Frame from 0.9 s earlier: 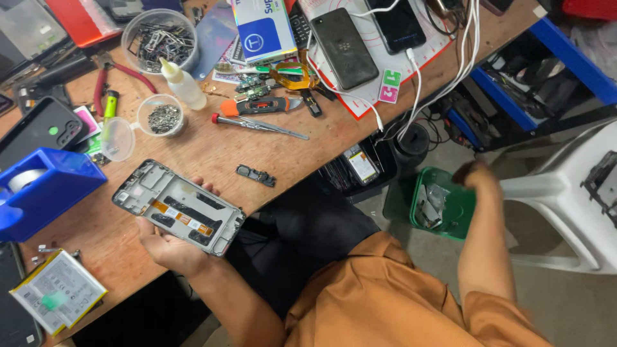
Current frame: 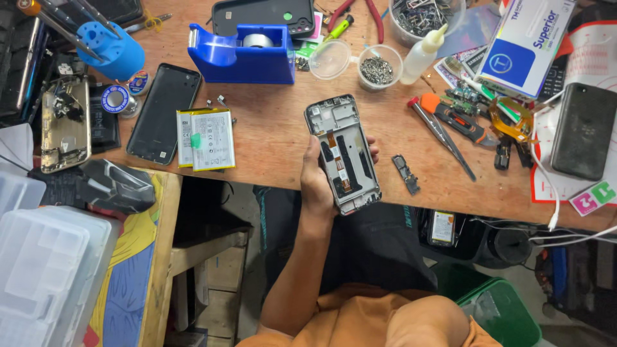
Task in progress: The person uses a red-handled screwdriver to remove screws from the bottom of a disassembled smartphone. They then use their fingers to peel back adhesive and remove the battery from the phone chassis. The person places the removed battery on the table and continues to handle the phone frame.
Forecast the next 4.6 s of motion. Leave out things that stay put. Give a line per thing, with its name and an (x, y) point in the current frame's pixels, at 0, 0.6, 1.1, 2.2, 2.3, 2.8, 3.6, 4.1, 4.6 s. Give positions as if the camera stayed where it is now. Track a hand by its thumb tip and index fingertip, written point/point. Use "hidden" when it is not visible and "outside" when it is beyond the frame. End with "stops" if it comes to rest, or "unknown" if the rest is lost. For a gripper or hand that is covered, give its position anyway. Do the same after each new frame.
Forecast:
smartphone chassis frame: (343, 154) (339, 154) (340, 158) (325, 115) (330, 115) (335, 126) (325, 137) stops
phone display panel with orange flex cable: hidden hidden hidden (304, 137) (302, 140) (283, 168) (278, 173) (290, 178) (345, 169)
left hand: (308, 137)/(356, 129) (309, 138)/(350, 131) (314, 139)/(341, 135) (286, 119)/(317, 110) (278, 124)/(312, 116) (250, 152)/(293, 136) (243, 163)/(286, 142) (256, 167)/(298, 147) (327, 193)/(339, 171)
right hand: (359, 293)/(344, 295) (347, 175)/(343, 160) (339, 132)/(335, 125) (353, 164)/(345, 132) (361, 159)/(348, 130) (375, 139)/(345, 136) (353, 153)/(358, 131) (351, 167)/(355, 146) (377, 183)/(375, 158)

